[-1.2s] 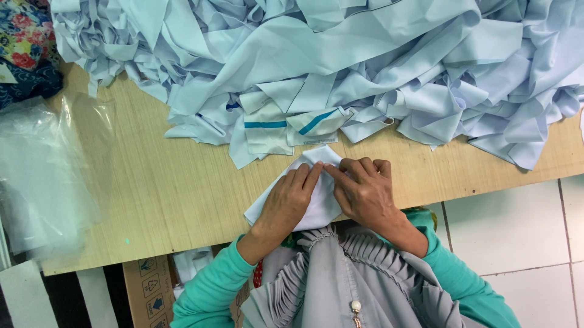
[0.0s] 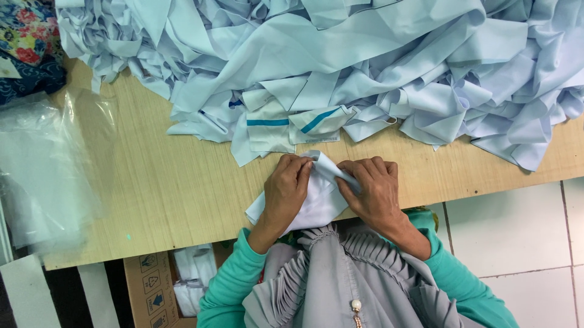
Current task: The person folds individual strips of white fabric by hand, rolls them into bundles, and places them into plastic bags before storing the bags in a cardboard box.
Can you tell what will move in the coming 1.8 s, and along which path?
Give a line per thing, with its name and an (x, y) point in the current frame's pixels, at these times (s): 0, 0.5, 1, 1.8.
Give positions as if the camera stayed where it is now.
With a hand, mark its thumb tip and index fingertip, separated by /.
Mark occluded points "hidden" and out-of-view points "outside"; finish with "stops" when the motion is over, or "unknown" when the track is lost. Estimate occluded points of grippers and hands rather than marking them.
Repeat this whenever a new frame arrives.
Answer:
folded white fabric strip: (313, 192) (308, 195) (302, 198) (298, 198)
left hand: (309, 162)/(311, 161) (302, 163)/(305, 155) (306, 168)/(304, 152) (278, 185)/(276, 171)
right hand: (338, 178)/(340, 165) (327, 186)/(321, 180) (313, 201)/(311, 186) (324, 192)/(318, 166)

